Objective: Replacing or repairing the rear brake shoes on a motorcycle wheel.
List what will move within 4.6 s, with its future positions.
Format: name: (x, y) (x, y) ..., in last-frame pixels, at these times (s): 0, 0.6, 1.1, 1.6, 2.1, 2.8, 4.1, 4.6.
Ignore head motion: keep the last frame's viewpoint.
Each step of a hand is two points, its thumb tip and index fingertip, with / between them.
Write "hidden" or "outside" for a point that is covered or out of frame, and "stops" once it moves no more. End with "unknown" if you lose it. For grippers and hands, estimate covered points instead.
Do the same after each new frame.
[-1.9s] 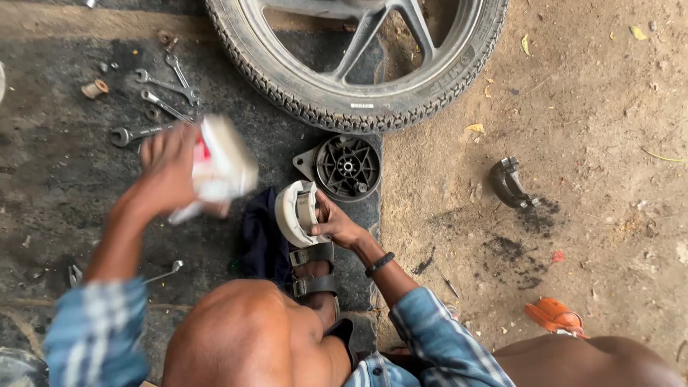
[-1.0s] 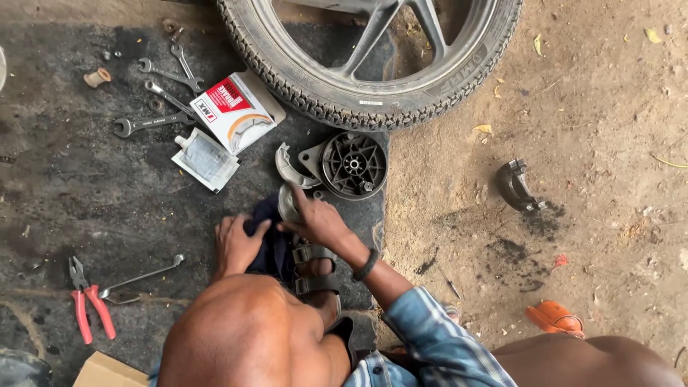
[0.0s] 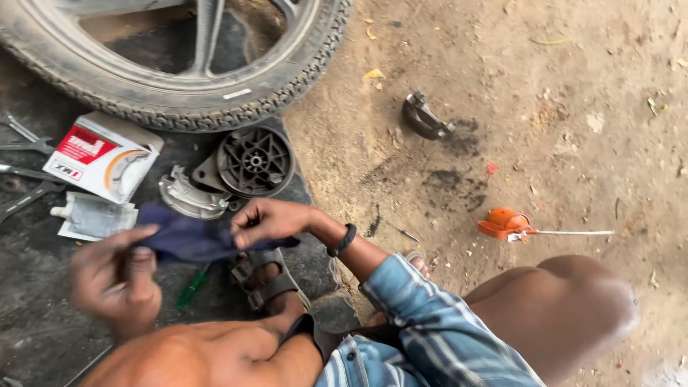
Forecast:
worn dark brake shoe: (419, 120) (419, 120) (407, 117) (577, 106) (569, 125) (503, 110) (540, 114) (536, 105)
worn dark brake shoe: (429, 114) (429, 114) (428, 106) (588, 113) (581, 143) (518, 125) (548, 128) (537, 123)
dark blue cloth: (199, 236) (312, 231) (438, 241) stops
left hand: (153, 242)/(125, 232) (302, 239)/(282, 207) (299, 185)/(297, 173) (491, 101)/(481, 66) (445, 102)/(457, 104) (454, 80)/(428, 78) (455, 76)/(467, 85) (468, 83)/(468, 63)
right hand: (236, 247)/(239, 252) (377, 120)/(398, 109) (394, 111)/(415, 112) (521, 113)/(491, 93) (499, 127)/(474, 103) (491, 108)/(506, 101) (532, 81)/(526, 83) (495, 94)/(478, 88)

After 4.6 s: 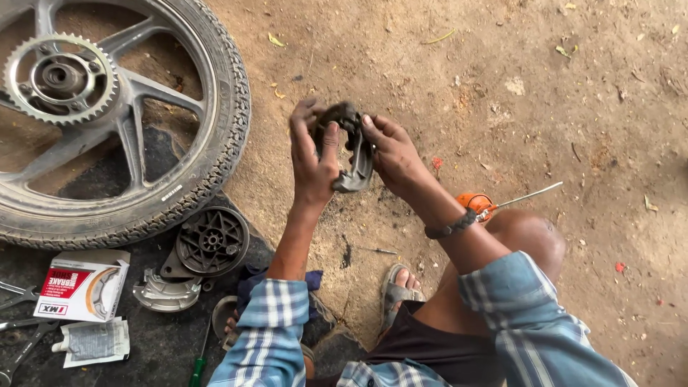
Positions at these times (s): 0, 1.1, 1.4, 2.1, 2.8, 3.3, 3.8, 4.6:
worn dark brake shoe: (331, 145) (336, 166) (337, 164) (328, 152) (316, 158) (304, 155) (298, 148) (309, 174)
worn dark brake shoe: (359, 151) (360, 166) (360, 168) (349, 139) (339, 137) (327, 145) (323, 142) (329, 162)
left hand: (331, 125)/(328, 108) (342, 143)/(340, 127) (340, 146)/(340, 128) (324, 124)/(335, 111) (308, 119)/(328, 109) (295, 123)/(308, 116) (281, 115)/(305, 113) (318, 133)/(330, 129)
right hand: (367, 121)/(353, 121) (360, 127)/(353, 130) (360, 131)/(361, 130) (371, 114)/(355, 114) (338, 190)/(330, 175) (339, 169)/(332, 173) (337, 160)/(326, 166) (360, 195)/(323, 187)

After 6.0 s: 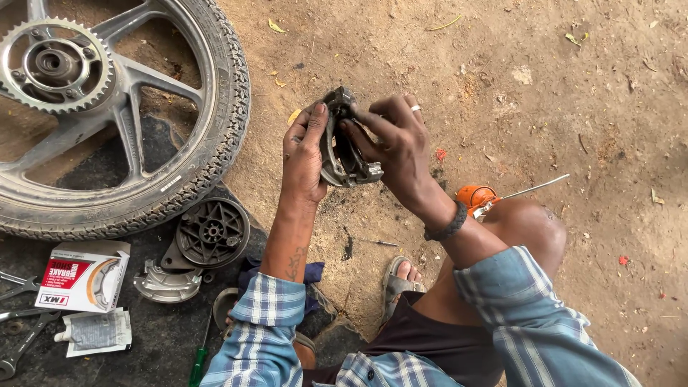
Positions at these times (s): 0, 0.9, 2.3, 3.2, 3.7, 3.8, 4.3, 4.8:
worn dark brake shoe: (331, 145) (325, 141) (360, 159) stops
worn dark brake shoe: (358, 140) (345, 120) (347, 109) (344, 116) (342, 113) (343, 114) (337, 148) (319, 164)
left hand: (318, 110)/(333, 105) (312, 113)/(330, 114) (348, 123)/(343, 97) (342, 131)/(340, 107) (339, 129)/(341, 105) (338, 129)/(339, 104) (335, 147)/(302, 136) (231, 177)/(213, 148)
right hand: (348, 127)/(356, 107) (355, 123)/(370, 110) (369, 120)/(372, 112) (354, 136)/(361, 99) (349, 134)/(359, 114) (352, 129)/(362, 112) (391, 106)/(390, 92) (292, 198)/(291, 197)

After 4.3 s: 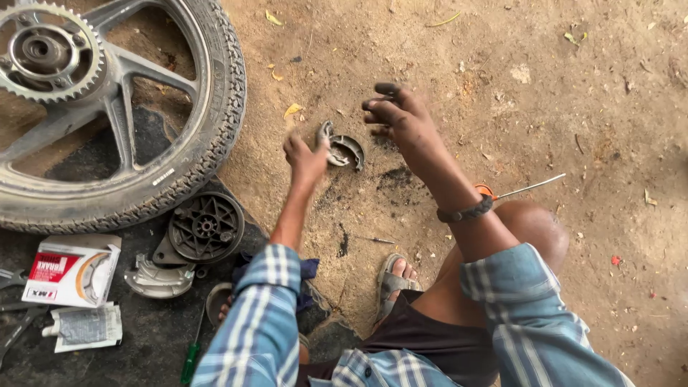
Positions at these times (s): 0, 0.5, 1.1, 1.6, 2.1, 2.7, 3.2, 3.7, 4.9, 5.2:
new silver brake shoe: (156, 286) (156, 286) (156, 286) (156, 286) (156, 286) (156, 286) (156, 286) (156, 286) (167, 304) (170, 312)
worn dark brake shoe: (326, 142) (299, 164) stops
dark blue cloth: (306, 277) (306, 277) (289, 297) (303, 307) (317, 312) (277, 253) (238, 250) (257, 283) (303, 327) (303, 327)
left hand: (324, 142)/(290, 129) (216, 168)/(198, 138) (289, 319)/(280, 302) (310, 302)/(301, 297) (324, 304)/(325, 295) (305, 277)/(267, 246) (192, 244)/(225, 222) (310, 268)/(305, 266) (170, 290)/(167, 306) (169, 303)/(169, 307)
right hand: (380, 100)/(379, 86) (280, 193)/(279, 191) (281, 228)/(276, 220) (296, 251)/(307, 238) (295, 250)/(310, 246) (331, 211)/(276, 231) (300, 225)/(297, 241) (304, 291)/(290, 285) (259, 263)/(260, 254) (260, 269)/(267, 256)

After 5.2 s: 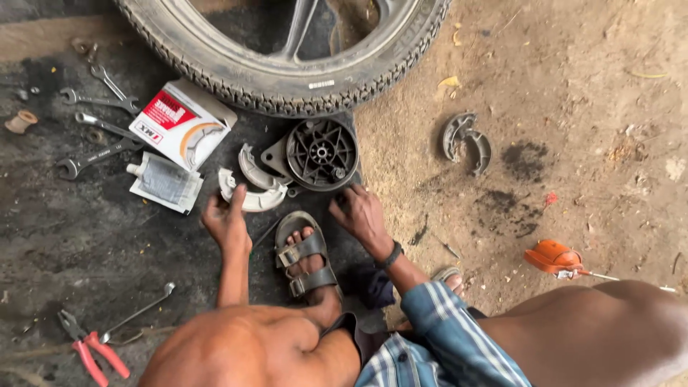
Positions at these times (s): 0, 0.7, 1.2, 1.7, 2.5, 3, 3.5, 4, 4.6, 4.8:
new silver brake shoe: (248, 198) (294, 224) (295, 227) (293, 225) (273, 217) (281, 217) (282, 213) (281, 212) (263, 212) (232, 215)
left hand: (238, 187)/(234, 190) (282, 199)/(292, 202) (287, 200)/(296, 202) (293, 207)/(291, 203) (271, 194)/(277, 190) (280, 187)/(287, 190) (275, 185)/(287, 187) (274, 184)/(285, 189) (257, 190)/(264, 195) (220, 190)/(231, 195)
right hand: (331, 203)/(341, 196) (306, 205)/(315, 193) (308, 206)/(314, 192) (317, 211)/(320, 189) (325, 218)/(322, 207) (317, 228)/(303, 219) (310, 227)/(303, 219) (318, 223)/(300, 215) (321, 224)/(311, 200) (371, 261)/(378, 255)

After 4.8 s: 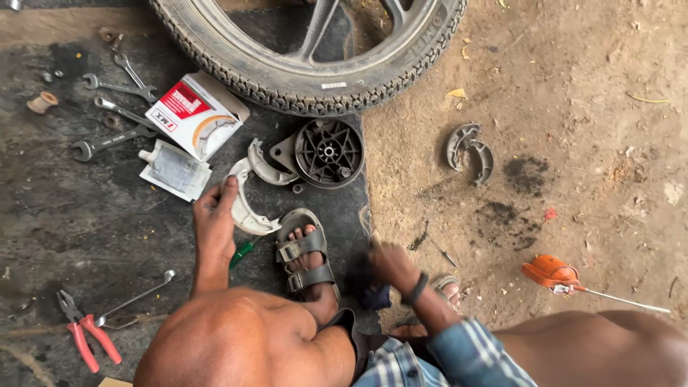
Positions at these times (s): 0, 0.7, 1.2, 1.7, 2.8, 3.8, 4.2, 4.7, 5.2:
new silver brake shoe: (242, 205) (241, 210) (228, 219) (218, 222) (258, 201) (324, 198) (328, 186) stops
new silver brake shoe: (265, 169) (265, 169) (265, 169) (243, 165) (361, 175) (386, 199) (376, 205) (377, 206) (384, 213)
dark blue cloth: (371, 290) (342, 265) (344, 262) (342, 256) stops
left hand: (232, 180)/(241, 187) (226, 187)/(239, 188) (213, 193)/(227, 197) (201, 199)/(216, 201) (249, 169)/(262, 174) (336, 196)/(335, 187) (341, 184)/(345, 177) (341, 178)/(339, 184) (340, 184)/(341, 185)
right hand: (373, 262)/(380, 257) (341, 257)/(354, 254) (329, 254)/(335, 226) (263, 177)/(267, 179) (373, 200)/(344, 160) (386, 186)/(377, 187) (382, 186)/(362, 187) (388, 191)/(363, 189) (390, 194)/(360, 190)

